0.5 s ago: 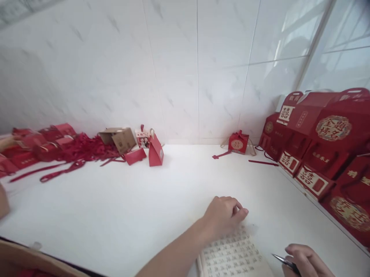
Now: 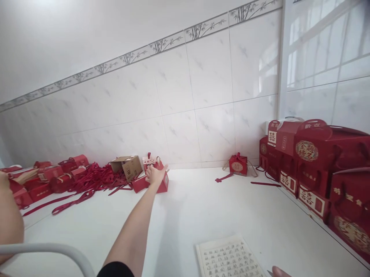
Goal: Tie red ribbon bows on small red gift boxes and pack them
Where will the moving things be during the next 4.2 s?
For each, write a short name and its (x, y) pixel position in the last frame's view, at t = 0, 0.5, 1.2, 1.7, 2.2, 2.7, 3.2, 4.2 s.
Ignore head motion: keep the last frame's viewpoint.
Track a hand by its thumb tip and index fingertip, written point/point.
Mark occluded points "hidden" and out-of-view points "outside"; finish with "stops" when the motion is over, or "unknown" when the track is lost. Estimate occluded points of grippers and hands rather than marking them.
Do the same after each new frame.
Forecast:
clear pen with black grip: hidden hidden (191, 230) (191, 244) (192, 246) (195, 238) (196, 233) (209, 221)
red window gift box with gold ribbon: (161, 178) (165, 206) (181, 247) (179, 252) (180, 255) (181, 253) (181, 253) (179, 249)
left hand: (164, 165)/(154, 164) (148, 198)/(148, 200) (160, 231)/(157, 229) (165, 227)/(173, 217) (164, 230)/(171, 213) (165, 232)/(171, 214) (166, 230)/(172, 214) (158, 251)/(157, 221)

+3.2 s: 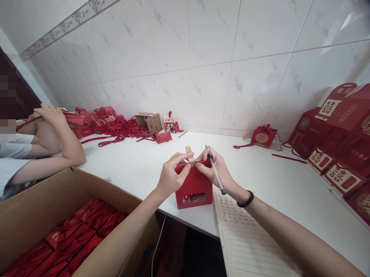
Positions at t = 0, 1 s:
clear pen with black grip: (216, 171) (228, 166)
left hand: (189, 164)/(195, 155) (181, 177)/(180, 159)
right hand: (197, 163)/(206, 161) (207, 150)/(208, 157)

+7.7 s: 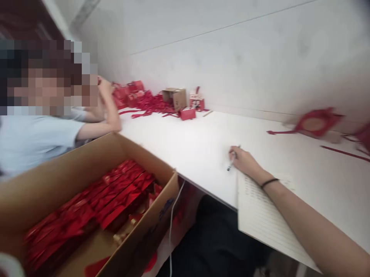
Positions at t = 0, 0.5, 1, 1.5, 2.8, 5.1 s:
clear pen with black grip: (234, 158) (251, 151) outside outside outside hidden
red floral gift box with gold lettering: hidden hidden (194, 93) (227, 115) stops
right hand: (233, 156)/(229, 155) (247, 138)/(244, 142) (344, 203)/(317, 211) (310, 196)/(328, 218) (316, 206)/(340, 227) unknown

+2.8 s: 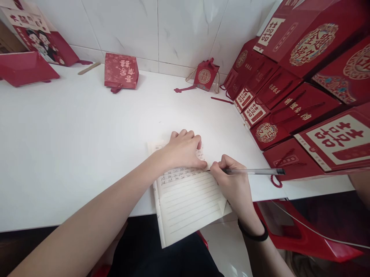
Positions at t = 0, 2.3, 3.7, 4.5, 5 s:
clear pen with black grip: (246, 171) hidden hidden hidden (169, 240)
red gift box with cartoon wedding couple: (26, 68) (18, 74) (43, 69) (64, 89) (91, 136)
left hand: (207, 166)/(198, 151) (34, 88)/outside (46, 94)/(2, 78) (63, 115)/(43, 99) (84, 186)/(67, 164)

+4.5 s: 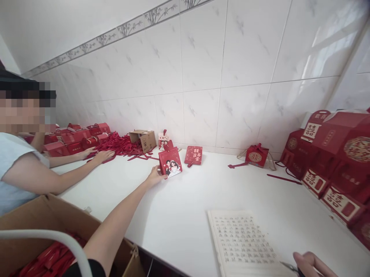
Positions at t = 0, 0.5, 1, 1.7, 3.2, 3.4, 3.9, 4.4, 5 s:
clear pen with black grip: hidden outside (200, 190) (205, 199) (207, 195) (206, 198) (208, 191) (207, 190) (206, 187)
red gift box with cartoon wedding couple: (170, 162) (179, 195) (184, 200) (187, 216) (190, 218) stops
left hand: (168, 176)/(163, 167) (174, 228)/(170, 208) (175, 180)/(177, 170) (185, 185)/(186, 184) (180, 194)/(187, 182) stops

